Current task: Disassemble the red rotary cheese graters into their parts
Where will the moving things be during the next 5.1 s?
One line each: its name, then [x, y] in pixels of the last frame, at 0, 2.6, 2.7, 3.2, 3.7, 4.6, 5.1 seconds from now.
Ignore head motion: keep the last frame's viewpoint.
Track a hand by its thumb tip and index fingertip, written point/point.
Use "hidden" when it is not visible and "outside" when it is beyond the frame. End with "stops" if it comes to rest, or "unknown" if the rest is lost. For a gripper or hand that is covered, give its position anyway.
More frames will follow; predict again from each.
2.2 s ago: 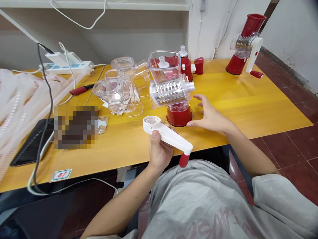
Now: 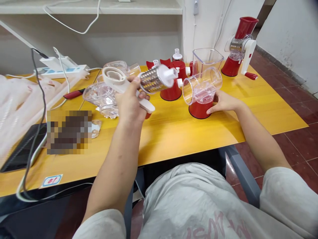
white crank handle with red grip: [130, 90] [153, 95] [152, 95] [152, 96] [158, 99] [173, 114] [170, 123]
grater body with clear hopper and red base: [203, 86] [196, 93] [196, 93] [196, 91] [206, 77] stops
metal grating drum with white end: [155, 79] [203, 63] [203, 63] [203, 63] hidden hidden hidden
left hand: [138, 74]/[132, 80] [154, 69]/[158, 82] [152, 69]/[157, 82] [154, 73]/[155, 84] [159, 76]/[160, 87] [187, 123]/[174, 100] [180, 137]/[172, 108]

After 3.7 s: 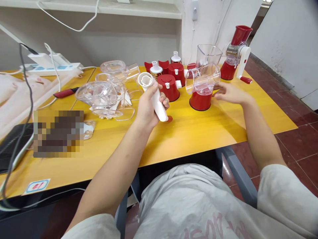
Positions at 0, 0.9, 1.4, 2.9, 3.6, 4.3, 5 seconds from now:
white crank handle with red grip: [157, 100] [173, 115] [169, 123] [170, 133] [168, 136] [166, 136] [170, 131]
left hand: [159, 77]/[159, 88] [186, 124]/[173, 101] [179, 138]/[171, 108] [181, 129]/[172, 108] [179, 130]/[173, 112] [177, 130]/[171, 112] [175, 129]/[174, 110]
right hand: [211, 98]/[210, 90] [177, 113]/[183, 116] [174, 115]/[180, 116] [172, 122]/[177, 115] [170, 124]/[178, 122] [171, 123]/[177, 122] [173, 118]/[178, 118]

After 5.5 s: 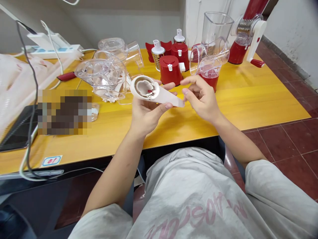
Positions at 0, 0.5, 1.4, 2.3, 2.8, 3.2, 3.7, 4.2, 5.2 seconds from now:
white crank handle with red grip: [160, 95] [170, 103] [174, 104] [166, 119] [161, 123] [159, 121] [158, 116] [154, 103] [151, 96]
left hand: [175, 106]/[163, 86] [180, 122]/[171, 92] [185, 120]/[177, 91] [169, 103]/[177, 95] [179, 101]/[178, 115] unknown
right hand: [183, 87]/[182, 88] [173, 114]/[172, 82] [172, 116]/[175, 79] [177, 114]/[169, 93] [176, 118]/[164, 104] [173, 117]/[167, 102] [173, 115]/[170, 96] [169, 118]/[175, 99] [177, 107]/[176, 107]

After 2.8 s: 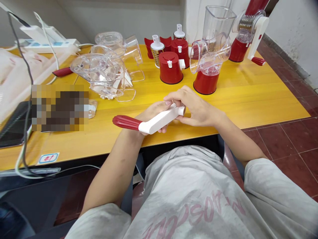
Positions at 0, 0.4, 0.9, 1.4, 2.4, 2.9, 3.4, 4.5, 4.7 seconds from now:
white crank handle with red grip: [160, 120] [158, 119] [157, 114] [153, 100] [150, 93] [155, 92] [163, 94] [162, 109] [161, 108]
right hand: [175, 116]/[164, 102] [172, 115]/[166, 99] [172, 113]/[169, 93] [168, 116]/[175, 97] [176, 104]/[176, 104] [180, 107]/[172, 105] [179, 112]/[173, 115] [182, 112]/[177, 114] [183, 110]/[177, 114]

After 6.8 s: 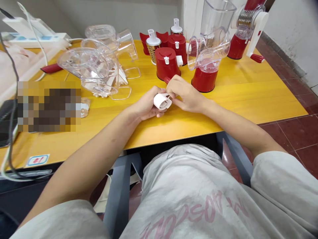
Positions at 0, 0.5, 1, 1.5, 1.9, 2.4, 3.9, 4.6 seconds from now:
white crank handle with red grip: [163, 100] [163, 90] [171, 81] [165, 88] [167, 91] [169, 93] [163, 66] [169, 80]
left hand: [169, 87]/[168, 99] [149, 64]/[170, 97] [180, 96]/[170, 67] [166, 97]/[165, 82] [169, 98]/[170, 91] [170, 99]/[170, 90] [168, 76]/[170, 61] [175, 89]/[177, 72]
right hand: [169, 96]/[173, 98] [167, 94]/[162, 83] [170, 82]/[167, 74] [171, 96]/[166, 76] [174, 93]/[169, 88] [173, 92]/[170, 89] [172, 76]/[174, 74] [168, 88]/[171, 67]

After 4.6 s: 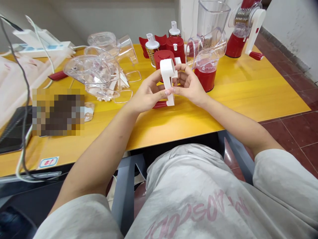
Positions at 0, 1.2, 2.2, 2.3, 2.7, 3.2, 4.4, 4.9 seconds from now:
white crank handle with red grip: [168, 82] [171, 86] [161, 90] [163, 92] [165, 98] [164, 98] [161, 107] [160, 107]
left hand: [174, 91]/[175, 74] [176, 97]/[177, 80] [162, 87]/[163, 73] [163, 90]/[165, 73] [169, 95]/[169, 81] [166, 94]/[168, 81] [168, 95]/[171, 98] [168, 94]/[172, 98]
right hand: [168, 89]/[170, 69] [171, 94]/[173, 73] [166, 87]/[168, 68] [167, 88]/[168, 69] [170, 88]/[169, 73] [172, 88]/[167, 77] [167, 102]/[159, 96] [165, 102]/[154, 95]

